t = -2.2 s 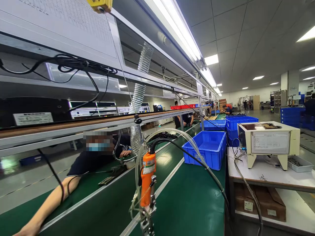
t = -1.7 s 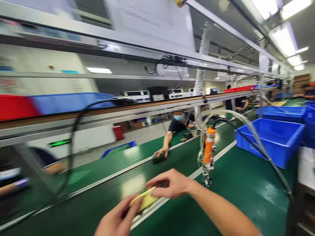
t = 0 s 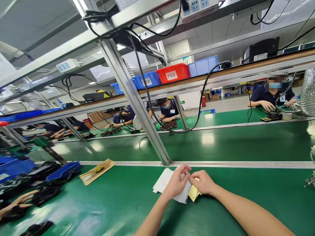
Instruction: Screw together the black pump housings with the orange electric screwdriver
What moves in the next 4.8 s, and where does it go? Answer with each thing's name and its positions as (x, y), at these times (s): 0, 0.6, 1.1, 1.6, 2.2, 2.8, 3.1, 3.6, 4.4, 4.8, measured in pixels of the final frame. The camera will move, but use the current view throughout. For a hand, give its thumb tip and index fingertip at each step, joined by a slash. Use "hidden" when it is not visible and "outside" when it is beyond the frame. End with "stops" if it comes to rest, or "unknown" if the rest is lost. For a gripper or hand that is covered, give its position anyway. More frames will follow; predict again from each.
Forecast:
yellow backing paper: (194, 191) (195, 191) (197, 177) (238, 187) (244, 184) (236, 180) (219, 166) (189, 150) hidden hidden
curled white paper strip: (170, 184) (143, 188) (148, 181) (230, 189) (246, 181) (243, 184) (238, 180) (218, 168) (235, 192) (238, 187)
left hand: (188, 175)/(190, 172) (159, 169)/(162, 168) (155, 172)/(148, 167) (219, 166)/(233, 179) (229, 172)/(230, 163) (235, 176)/(232, 174) (218, 164)/(216, 161) (187, 150)/(186, 147) (193, 155)/(192, 143) (207, 163)/(212, 150)
right hand: (189, 180)/(192, 186) (191, 181)/(193, 184) (197, 164)/(195, 168) (234, 190)/(233, 179) (242, 189)/(238, 175) (243, 182)/(240, 174) (244, 186)/(250, 197) (254, 200)/(247, 189) outside (266, 216)/(250, 196)

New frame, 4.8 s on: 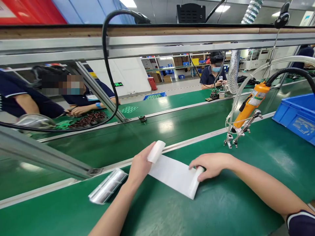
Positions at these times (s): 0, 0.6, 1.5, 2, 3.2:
curled white paper strip: (173, 173) (179, 166) (184, 168) (180, 161) (184, 164)
left hand: (148, 159)/(155, 143) (174, 165)/(181, 152) (182, 168)/(182, 153) (178, 160)/(179, 154) (184, 164)/(183, 161)
right hand: (200, 183)/(190, 173) (194, 179)/(185, 152) (193, 168)/(184, 159) (192, 169)/(181, 156) (193, 171)/(182, 157)

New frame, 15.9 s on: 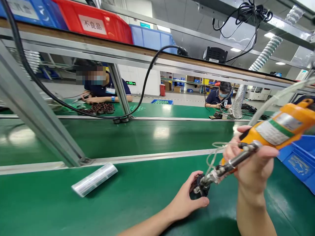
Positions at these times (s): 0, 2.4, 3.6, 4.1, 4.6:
orange electric screwdriver: (263, 138) hidden (225, 116) (214, 120) (266, 137)
black pump housing: (199, 188) (177, 160) stops
black pump housing: hidden (203, 213) (194, 178) (194, 178) (199, 177)
left hand: (209, 203)/(205, 174) (212, 220)/(213, 204) (199, 181)/(203, 173) (199, 181)/(203, 171) (204, 196)/(203, 169)

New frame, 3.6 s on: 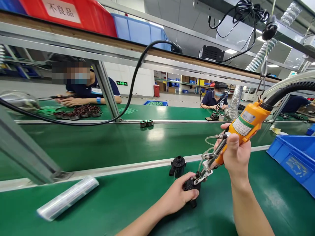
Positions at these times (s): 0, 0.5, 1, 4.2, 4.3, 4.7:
orange electric screwdriver: (240, 131) (222, 132) (283, 152) hidden (234, 142) (274, 135)
black pump housing: (192, 190) (192, 190) (197, 189) (185, 171) stops
black pump housing: hidden hidden hidden hidden outside (187, 196)
left hand: (197, 194)/(202, 183) (197, 194)/(202, 181) (204, 212)/(201, 178) unknown
right hand: (228, 134)/(223, 128) (204, 136)/(208, 136) outside/(278, 133) unknown

